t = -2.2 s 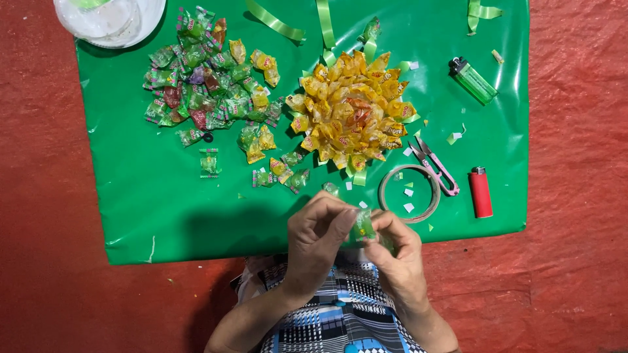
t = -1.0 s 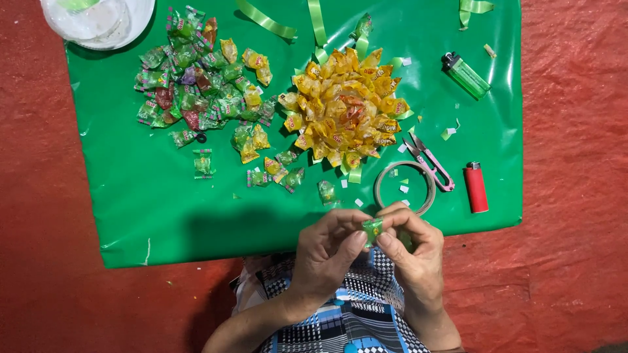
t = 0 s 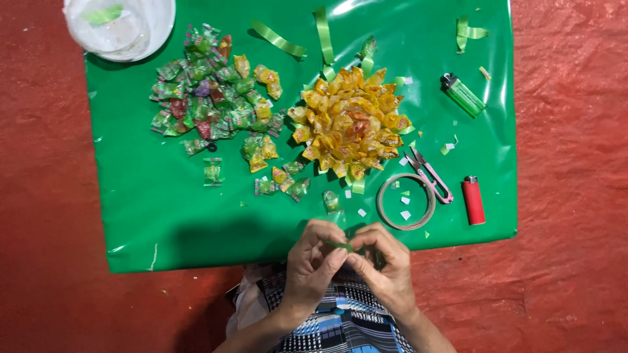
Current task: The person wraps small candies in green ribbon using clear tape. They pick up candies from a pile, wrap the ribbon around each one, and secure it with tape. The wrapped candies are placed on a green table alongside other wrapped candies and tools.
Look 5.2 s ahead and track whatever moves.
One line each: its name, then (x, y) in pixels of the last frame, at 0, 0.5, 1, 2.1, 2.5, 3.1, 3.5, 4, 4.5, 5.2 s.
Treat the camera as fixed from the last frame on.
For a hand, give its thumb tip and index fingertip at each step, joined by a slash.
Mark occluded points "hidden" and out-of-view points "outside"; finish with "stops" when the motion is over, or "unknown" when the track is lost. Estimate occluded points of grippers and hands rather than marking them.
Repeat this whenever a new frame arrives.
green wrapped candy: (344, 248) (302, 253) (268, 245) (282, 217) (273, 211) (276, 209) (290, 190) (370, 214) (381, 211) (370, 223)
roll of tape: (405, 201) (405, 201) (405, 201) (405, 201) (405, 201) (367, 205) (371, 199) stops
left hand: (344, 250)/(342, 245) (299, 246)/(297, 244) (259, 235)/(257, 234) (272, 209)/(275, 208) (264, 208)/(266, 207) (269, 211)/(271, 209) (298, 200)/(295, 185) (369, 227)/(365, 192) (380, 229)/(365, 191) (360, 231)/(364, 222)
right hand: (345, 255)/(351, 250) (311, 234)/(310, 215) (250, 194)/(241, 172) (475, 222)/(474, 216) (430, 191)/(438, 186) (397, 195)/(400, 195) (473, 124)/(482, 112) (368, 216)/(375, 206) (411, 205)/(384, 208) (385, 224)/(375, 215)

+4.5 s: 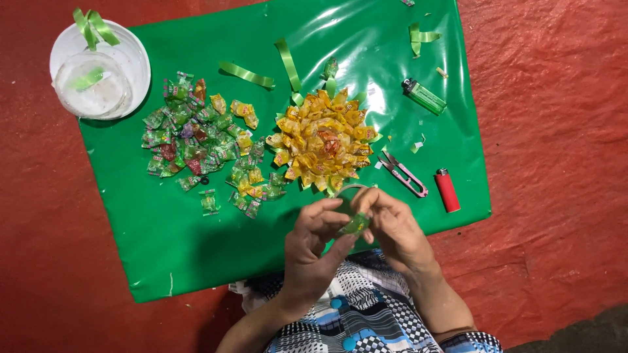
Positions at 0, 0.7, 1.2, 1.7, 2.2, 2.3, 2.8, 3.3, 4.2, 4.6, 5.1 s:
green wrapped candy: (355, 225) (350, 233) (285, 209) stops
roll of tape: (355, 199) (355, 199) (355, 199) (350, 201) (396, 231) (391, 225) (404, 219) (421, 244) (402, 228) (408, 225) (423, 218)
pink thread snips: (402, 174) (402, 174) (397, 167) (438, 176) (433, 195) (428, 202) (452, 220) (443, 208) (429, 191) (452, 200) (470, 200)
left hand: (357, 238)/(342, 207) (345, 239)/(347, 230) (284, 215)/(278, 207) (364, 227)/(362, 221) (370, 257)/(373, 258) (366, 248)/(368, 251) (372, 222)/(384, 216) (385, 234)/(397, 208) (393, 245)/(394, 252) (367, 204)/(379, 215) (400, 244)/(402, 215)
right hand: (379, 216)/(361, 218) (365, 230)/(356, 223) (402, 176)/(411, 163) (432, 188)/(438, 176) (422, 224)/(406, 192) (411, 217)/(411, 203) (439, 230)/(423, 225) (436, 222)/(434, 215) (422, 208)/(408, 204) (448, 216)/(429, 213) (458, 214)/(446, 213)

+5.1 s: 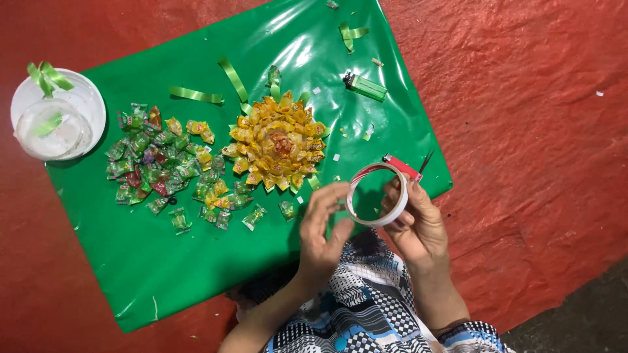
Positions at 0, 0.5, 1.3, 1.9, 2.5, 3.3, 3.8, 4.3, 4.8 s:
roll of tape: (377, 194) (373, 196) (367, 195) (367, 200) (362, 193) (365, 205) (362, 205) (342, 199) (340, 202)
pink thread snips: (421, 171) (415, 168) (404, 168) (400, 225) (393, 226) (418, 220) (418, 223) (395, 242) (395, 209)
left hand: (349, 218)/(352, 193) (364, 224)/(367, 220) (361, 223)/(359, 220) (358, 222)/(351, 198) (352, 221)/(363, 219) (357, 228)/(367, 223) (352, 223)/(362, 224) (353, 230)/(353, 206) (357, 230)/(347, 210)
right hand: (410, 184)/(399, 186) (405, 181)/(394, 184) (398, 183)/(386, 183) (375, 229)/(377, 222) (375, 220)/(371, 218) (396, 212)/(387, 212) (394, 217)/(387, 214) (364, 228)/(364, 218) (363, 212)/(364, 216)

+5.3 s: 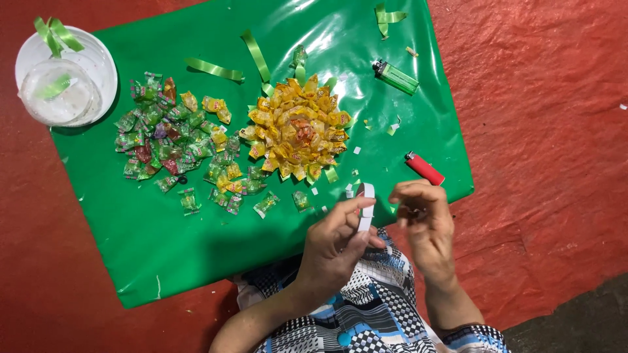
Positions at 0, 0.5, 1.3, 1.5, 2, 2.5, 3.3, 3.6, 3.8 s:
roll of tape: (365, 209) (356, 203) (356, 203) (359, 202) (360, 197) (358, 176) (396, 148) (391, 148) (391, 148)
pink thread snips: (412, 212) (400, 222) (392, 221) (391, 222) (392, 219) (421, 192) (413, 130) (412, 123) (412, 123)
left hand: (371, 229)/(374, 202) (367, 225)/(366, 199) (369, 230)/(371, 210) (366, 228)/(371, 214) (366, 225)/(373, 220) (361, 197)/(365, 193) (309, 207)/(309, 206) (256, 210)/(255, 211) (267, 216)/(266, 215)
right hand: (413, 221)/(403, 196) (392, 232)/(398, 205) (377, 225)/(387, 206) (377, 226)/(386, 209) (377, 225)/(387, 209) (399, 203)/(419, 175) (401, 132)/(412, 121) (391, 148)/(402, 135) (297, 218)/(296, 210)

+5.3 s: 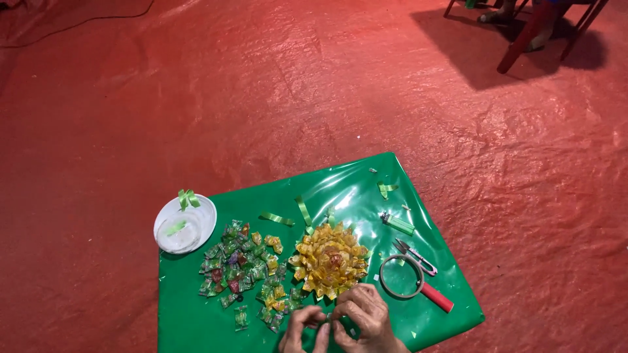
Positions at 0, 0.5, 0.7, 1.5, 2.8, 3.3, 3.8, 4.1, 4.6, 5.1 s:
green wrapped candy: (302, 322) (302, 322) (302, 322) (297, 330) (309, 314) (315, 290) stops
left hand: (326, 325)/(320, 307) (308, 341)/(298, 317) (308, 343)/(296, 319) (297, 346)/(294, 326) (301, 313)/(304, 315) (331, 308)/(328, 288) (341, 319)/(341, 307) (345, 323)/(344, 307) (347, 323)/(346, 309) (346, 318)/(347, 311)
right hand: (332, 316)/(335, 318) (346, 305)/(348, 305) (353, 306)/(354, 305) (364, 314)/(369, 316) (373, 319)/(376, 320) (374, 304)/(377, 305) (353, 319)/(355, 315) (351, 321)/(353, 317) stops

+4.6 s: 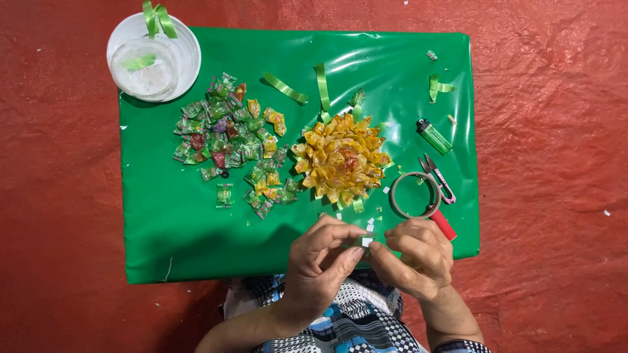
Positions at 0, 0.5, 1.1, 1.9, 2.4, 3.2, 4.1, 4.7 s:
green wrapped candy: (364, 236) (362, 237) (356, 237) (340, 237) (354, 258) (348, 239) (349, 226) (350, 227)
left hand: (361, 249)/(366, 235) (365, 246)/(367, 238) (352, 237)/(359, 236) (332, 231)/(332, 228) (355, 258)/(343, 256) (341, 227)/(338, 231) (349, 222)/(346, 225) (345, 223)/(344, 231)
right hand: (372, 246)/(372, 247) (367, 244)/(370, 249) (384, 251)/(387, 238) (336, 260)/(341, 236) (357, 276)/(346, 254) (349, 259)/(348, 244) (343, 230)/(346, 226) (345, 238)/(345, 237)

